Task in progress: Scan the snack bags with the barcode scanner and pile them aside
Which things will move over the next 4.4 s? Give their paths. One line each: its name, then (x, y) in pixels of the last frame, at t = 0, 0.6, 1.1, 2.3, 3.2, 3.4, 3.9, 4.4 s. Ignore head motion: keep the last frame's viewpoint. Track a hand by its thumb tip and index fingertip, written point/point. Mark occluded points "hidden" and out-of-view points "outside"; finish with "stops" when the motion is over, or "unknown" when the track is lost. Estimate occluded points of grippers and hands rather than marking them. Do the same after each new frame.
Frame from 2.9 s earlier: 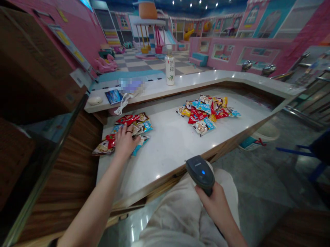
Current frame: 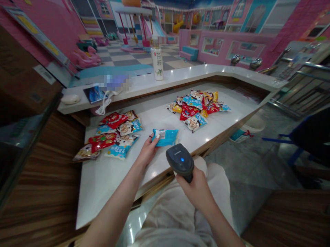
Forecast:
dark gray barcode scanner: (180, 161) (180, 161) (192, 162) (189, 166) (188, 167) (184, 168) (184, 168) (195, 166)
blue snack bag: (166, 138) (164, 138) (169, 111) (179, 114) stops
red snack bag: (113, 120) (113, 120) (113, 120) (116, 121) (163, 138) (163, 138) (163, 138) (170, 115)
left hand: (159, 135)/(161, 133) (159, 135)/(162, 134) (167, 113)/(167, 111) (129, 122)/(119, 114) (153, 135)/(159, 134) (153, 135)/(159, 134) (153, 135)/(159, 134) (167, 115)/(169, 111)
right hand: (179, 175)/(175, 167) (178, 174)/(175, 169) (189, 175)/(186, 169) (186, 178)/(184, 173) (185, 180)/(182, 173) (182, 180)/(179, 174) (182, 180)/(179, 173) (192, 178)/(189, 175)

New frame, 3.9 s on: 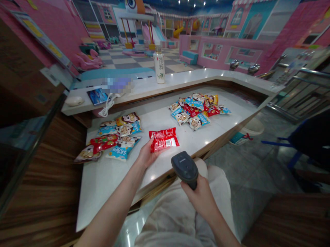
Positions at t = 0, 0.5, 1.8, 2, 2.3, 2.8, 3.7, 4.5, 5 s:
dark gray barcode scanner: (185, 169) (196, 168) (191, 170) (192, 169) (192, 169) (185, 168) (197, 168) (194, 169) (187, 170)
red snack bag: (164, 139) (172, 117) (183, 111) stops
blue snack bag: (129, 128) (129, 128) (138, 123) (154, 128) (170, 139) (169, 138) (173, 120) (189, 102) (189, 102)
left hand: (154, 137)/(160, 136) (169, 117)/(171, 113) (141, 125)/(140, 118) (151, 123)/(153, 122) (163, 133)/(169, 134) (167, 136)/(168, 134) (174, 117)/(172, 112) (173, 120)/(171, 109) (138, 122)/(134, 116)
right hand: (183, 181)/(180, 174) (193, 179)/(190, 176) (190, 183)/(187, 179) (190, 182)/(188, 178) (190, 181)/(187, 175) (184, 181)/(181, 173) (195, 179)/(192, 177) (191, 180)/(188, 181) (184, 182)/(182, 183)

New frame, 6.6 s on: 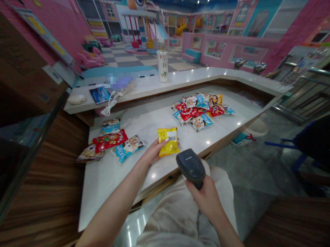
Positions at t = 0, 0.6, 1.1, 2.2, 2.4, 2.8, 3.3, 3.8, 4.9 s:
dark gray barcode scanner: (191, 167) (203, 169) (207, 169) (195, 172) (192, 170) (188, 169) (190, 169) (201, 169) (192, 175)
yellow snack bag: (168, 141) (182, 122) (195, 126) (193, 129) stops
blue snack bag: (128, 148) (128, 148) (128, 148) (163, 141) (166, 143) (167, 144) (168, 144) (189, 114) (181, 130)
left hand: (169, 140)/(173, 137) (185, 127)/(182, 116) (200, 136)/(196, 118) (157, 136)/(165, 137) (163, 140)/(166, 139) (166, 143)/(168, 140) (166, 142)/(168, 140) (186, 122)/(184, 111) (120, 144)/(117, 134)
right hand: (187, 180)/(185, 174) (201, 180)/(198, 179) (203, 180)/(201, 179) (191, 186)/(188, 183) (189, 183)/(186, 177) (185, 181)/(182, 174) (187, 183)/(184, 175) (199, 180)/(196, 177) (188, 188)/(186, 186)

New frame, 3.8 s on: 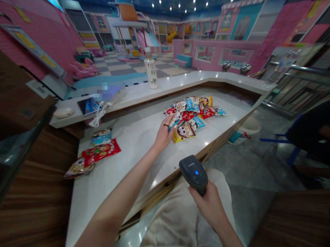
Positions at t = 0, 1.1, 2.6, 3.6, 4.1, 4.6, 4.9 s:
dark gray barcode scanner: (194, 174) (185, 181) (175, 181) (198, 176) (196, 178) (191, 181) (189, 181)
blue snack bag: (173, 121) (170, 133) stops
red snack bag: (101, 152) (105, 152) (157, 146) (183, 120) (177, 123) stops
blue snack bag: (101, 137) (101, 137) (101, 137) (101, 137) (101, 137) (114, 137) (137, 145)
left hand: (177, 128)/(174, 117) (112, 156)/(108, 145) (158, 149)/(157, 143) (186, 130)/(182, 116) (141, 140)/(138, 126) (122, 141)/(117, 132) (130, 142)/(136, 139)
right hand: (192, 187)/(189, 184) (181, 196)/(180, 194) (174, 195)/(171, 191) (195, 188)/(193, 187) (191, 190)/(190, 189) (187, 194)/(186, 194) (185, 194)/(183, 191)

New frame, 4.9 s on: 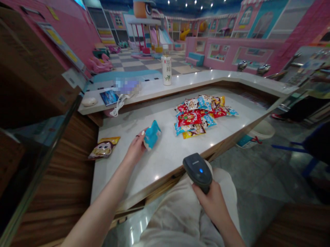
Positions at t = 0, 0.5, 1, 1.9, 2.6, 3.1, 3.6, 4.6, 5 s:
dark gray barcode scanner: (198, 172) (189, 170) (188, 170) (199, 170) (197, 173) (189, 172) (183, 172) (206, 174) (208, 179)
blue snack bag: (152, 135) (163, 141) (163, 141) (175, 116) stops
yellow snack bag: (104, 148) (104, 148) (104, 148) (104, 148) (121, 140) (169, 142) (174, 131) (184, 111) (182, 111)
left hand: (145, 132)/(149, 130) (160, 141)/(160, 136) (161, 142)/(162, 138) (176, 119)/(173, 112) (126, 143)/(124, 136) (162, 138)/(168, 137) unknown
right hand: (194, 183)/(192, 180) (187, 183)/(183, 175) (186, 183)/(182, 176) (196, 181)/(194, 179) (193, 185)/(191, 183) (188, 184)/(184, 179) (183, 186)/(179, 182) (204, 185)/(201, 182) (205, 190)/(204, 191)

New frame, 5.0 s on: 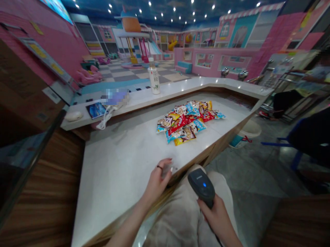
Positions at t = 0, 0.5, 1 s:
dark gray barcode scanner: (202, 187) (213, 186) (211, 182)
left hand: (173, 172)/(173, 164) (177, 131)/(173, 124) (168, 125)/(168, 118)
right hand: (199, 199)/(198, 200) (206, 196)/(210, 204) (204, 192)/(207, 201)

